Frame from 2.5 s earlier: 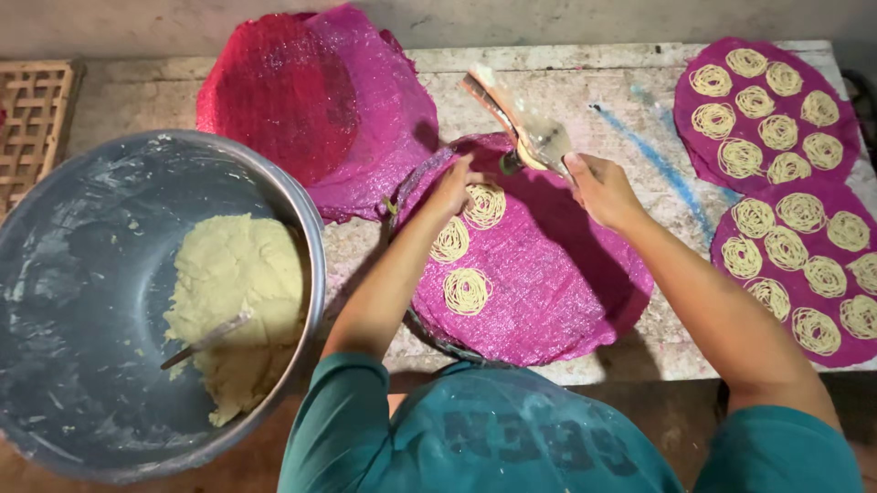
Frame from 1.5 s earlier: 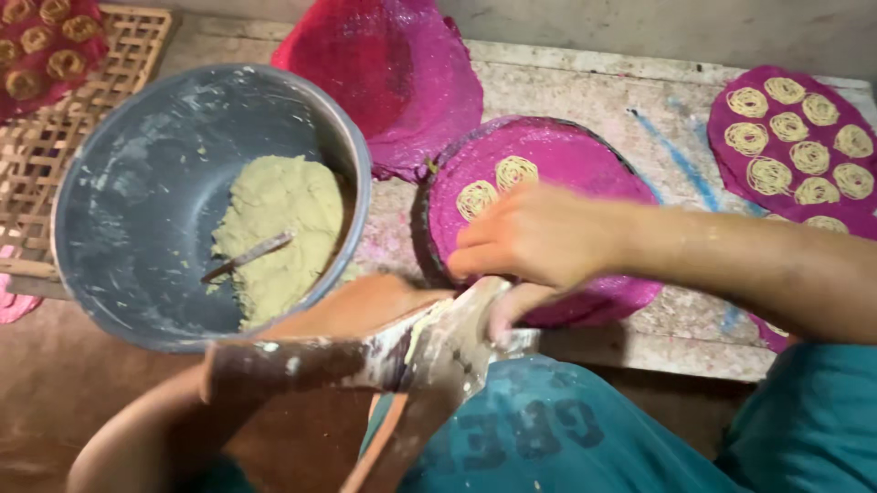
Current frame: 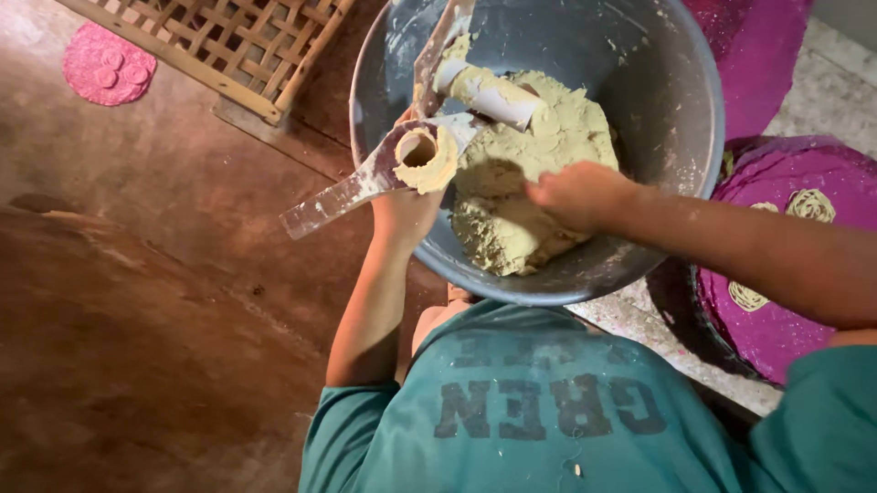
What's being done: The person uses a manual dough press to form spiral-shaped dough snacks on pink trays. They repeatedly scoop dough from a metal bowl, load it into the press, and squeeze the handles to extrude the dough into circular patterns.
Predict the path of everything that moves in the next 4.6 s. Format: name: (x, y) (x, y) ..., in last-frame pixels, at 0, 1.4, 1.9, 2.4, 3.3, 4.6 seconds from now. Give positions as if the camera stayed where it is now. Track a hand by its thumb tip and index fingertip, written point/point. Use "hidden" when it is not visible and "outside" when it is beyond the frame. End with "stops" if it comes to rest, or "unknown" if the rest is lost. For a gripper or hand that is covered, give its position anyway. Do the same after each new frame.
wooden hand dough press: (428, 137) (487, 139) (486, 94) (499, 70) (473, 131) (443, 14)
long metal knife: hidden (576, 166) (558, 90) (573, 143) (582, 163) (528, 173)
left hand: (450, 153)/(438, 127) (493, 171)/(499, 106) (492, 132)/(485, 58) (510, 124)/(510, 68) (467, 121)/(495, 111) (462, 58)/outside
right hand: (560, 201)/(547, 194) (714, 195)/(673, 157) (634, 168)/(634, 120) (588, 167)/(586, 131) (690, 196)/(678, 171) (554, 202)/(547, 172)

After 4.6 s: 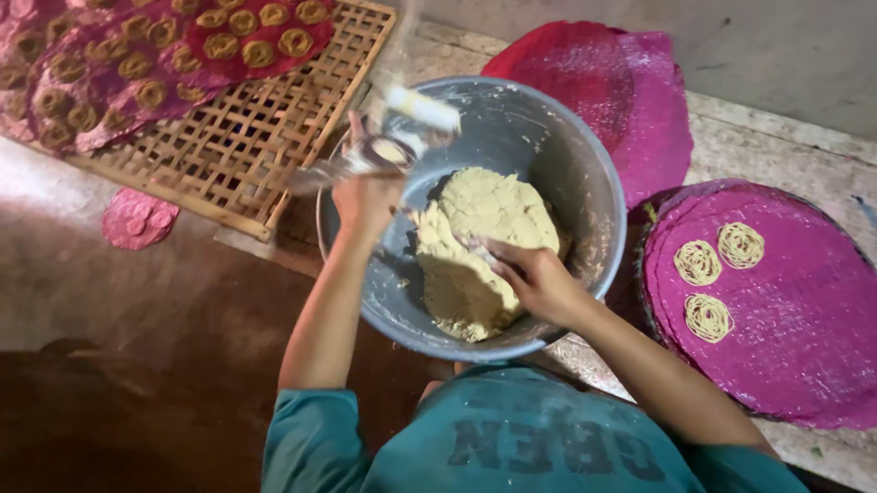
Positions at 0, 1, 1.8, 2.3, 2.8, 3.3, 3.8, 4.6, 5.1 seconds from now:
wooden hand dough press: (381, 141) (851, 446) outside (871, 403) (836, 376) (841, 373) (834, 374) (875, 367) (876, 347)
long metal knife: (477, 249) (451, 278) stops
round tray lined with pink cloth: (767, 301) (767, 301) (757, 312) (852, 330) stops
left hand: (401, 168)/(361, 115) (833, 470)/(860, 442) (652, 315)/(635, 277) (782, 283)/(848, 265) (741, 271)/(759, 279) (742, 262)/(764, 273) (742, 261)/(763, 275) (737, 343)/(724, 319) (794, 233)/(826, 257)
right hand: (495, 267)/(486, 244) outside outside outside/(838, 453) outside/(854, 458) outside outside/(874, 462) outside/(876, 447) outside

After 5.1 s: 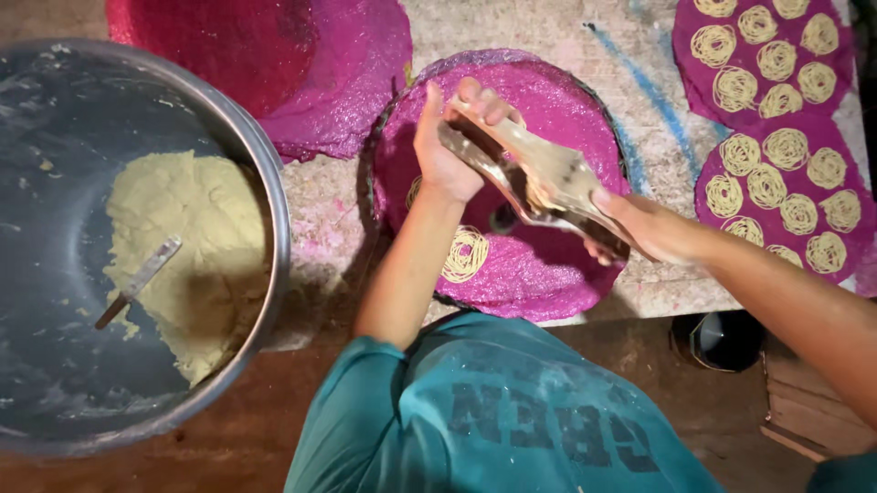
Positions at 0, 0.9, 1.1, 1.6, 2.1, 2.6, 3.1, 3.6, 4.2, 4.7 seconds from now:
wooden hand dough press: (541, 181) (543, 144) (520, 141) (555, 145) (575, 121) (591, 163) (427, 346) (203, 354) outside outside
long metal knife: (138, 282) (138, 282) (138, 282) (138, 282) (138, 282) (138, 282) (138, 282) (138, 282) (85, 244) (161, 272)
left hand: (426, 82)/(463, 102) (435, 60)/(461, 79) (411, 45)/(438, 67) (454, 70)/(492, 77) (475, 130)/(490, 135) (492, 132)/(504, 90) (463, 352)/(475, 305) (140, 433)/(132, 359) outside outside
right hand: (600, 192)/(589, 243) (595, 158)/(606, 202) (570, 158)/(569, 198) (606, 161)/(604, 197) (614, 151)/(604, 181) (656, 185)/(621, 228) (529, 339)/(509, 275) (325, 341)/(316, 324) outside (91, 256)/(92, 254)

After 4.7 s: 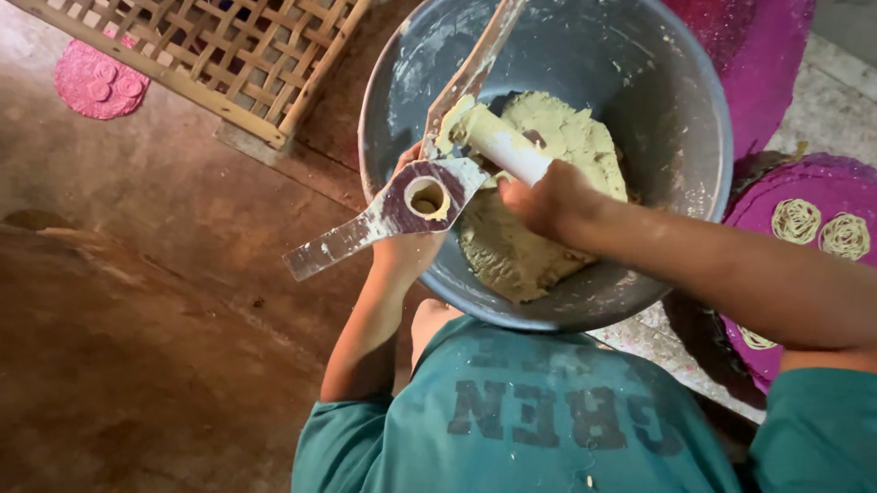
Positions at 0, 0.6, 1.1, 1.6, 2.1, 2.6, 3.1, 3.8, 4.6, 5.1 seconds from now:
wooden hand dough press: (432, 171) (429, 170) (409, 144) (506, 171) (501, 114) (503, 60) (564, 58) (495, 71) outside outside
long metal knife: (536, 230) (560, 283) (504, 220) (522, 192) (551, 148) (566, 100) (569, 148) (554, 138) (513, 247) (513, 247)
left hand: (462, 190)/(441, 150) (456, 191)/(437, 155) (441, 165)/(412, 116) (532, 225)/(543, 165) (525, 156)/(518, 101) (507, 100)/(515, 25) (552, 106)/(569, 27) (486, 110)/(488, 77) (843, 361)/(847, 360) outside
right hand: (526, 197)/(518, 193) (600, 300)/(554, 277) (544, 227)/(529, 224) (593, 228)/(584, 205) (648, 209)/(638, 164) (657, 200)/(657, 134) (594, 195)/(602, 162) (648, 215)/(644, 172) outside outside

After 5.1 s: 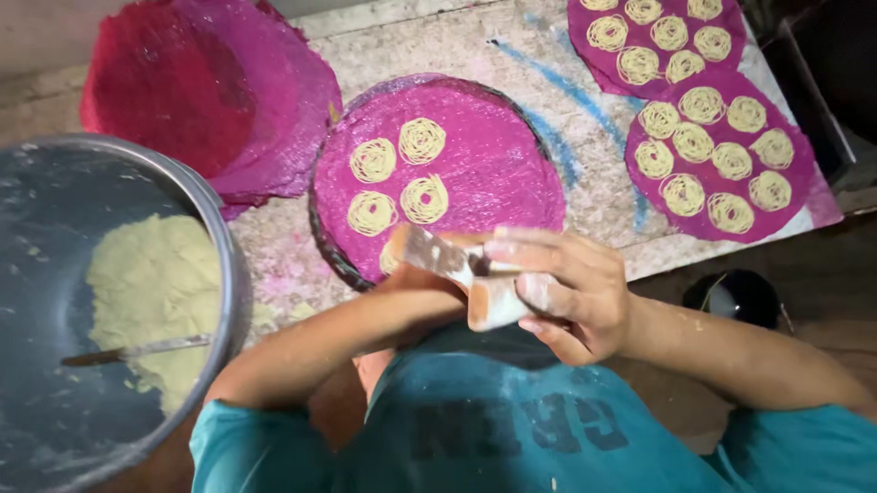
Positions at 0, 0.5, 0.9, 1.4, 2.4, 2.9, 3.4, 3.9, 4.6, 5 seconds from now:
wooden hand dough press: (480, 278) (579, 217) (590, 174) (456, 217) (628, 198) (584, 190) (456, 203) (436, 198) (437, 169) (442, 175)
round tray lined with pink cloth: (436, 185) (436, 185) (441, 190) (399, 158) (472, 169) (459, 176) (444, 175) stops
left hand: (481, 302)/(492, 262) (372, 244)/(315, 213) (332, 204)/(319, 174) (319, 132)/(387, 97) (419, 232)/(401, 202) (375, 209)/(326, 192) (359, 146)/(385, 113) (329, 144)/(348, 134) (316, 113)/(348, 106) (330, 117)/(349, 116)
right hand: (526, 320)/(518, 276) (621, 309)/(559, 259) (605, 252)/(553, 210) (534, 226)/(492, 258) (673, 248)/(577, 227) (633, 233)/(554, 235) (527, 207)/(497, 256) (497, 206)/(505, 258) (493, 184)/(508, 228) (497, 189)/(514, 233)

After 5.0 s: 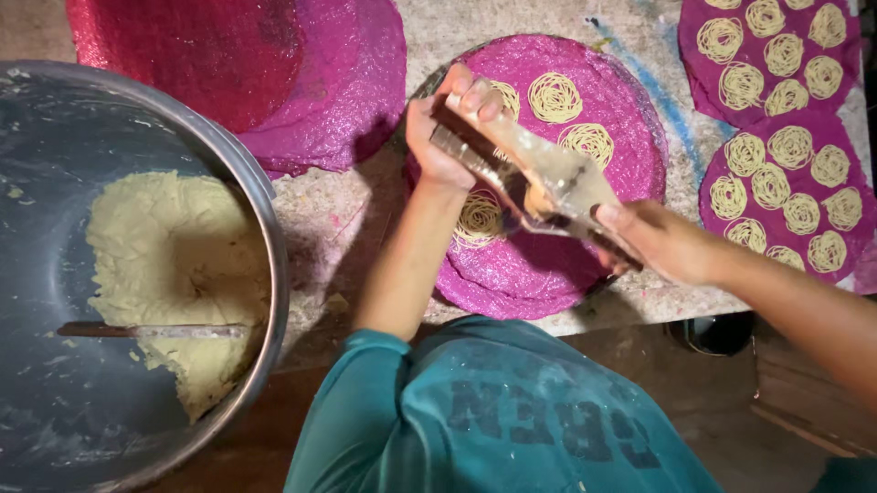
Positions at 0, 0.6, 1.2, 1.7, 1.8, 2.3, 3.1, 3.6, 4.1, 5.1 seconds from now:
wooden hand dough press: (545, 185) (562, 157) (636, 214) (680, 235) (681, 237) (696, 242) (595, 211) (588, 185) (599, 177) (606, 162)
left hand: (427, 92)/(451, 96) (467, 170)/(468, 146) (440, 206)/(442, 198) (469, 224)/(490, 211) (485, 219)/(513, 208) (466, 191)/(483, 185) (506, 92)/(536, 116) (496, 86)/(514, 102) (509, 78)/(527, 92) (529, 177)/(541, 161)
right hand: (602, 210)/(601, 255) (607, 201)/(587, 224) (687, 279)/(593, 249) (712, 309)/(628, 271) (713, 309)/(627, 273) (720, 315)/(642, 258) (647, 229)/(618, 275) (632, 210)/(635, 253) (647, 208)/(640, 244) (643, 208)/(628, 207)

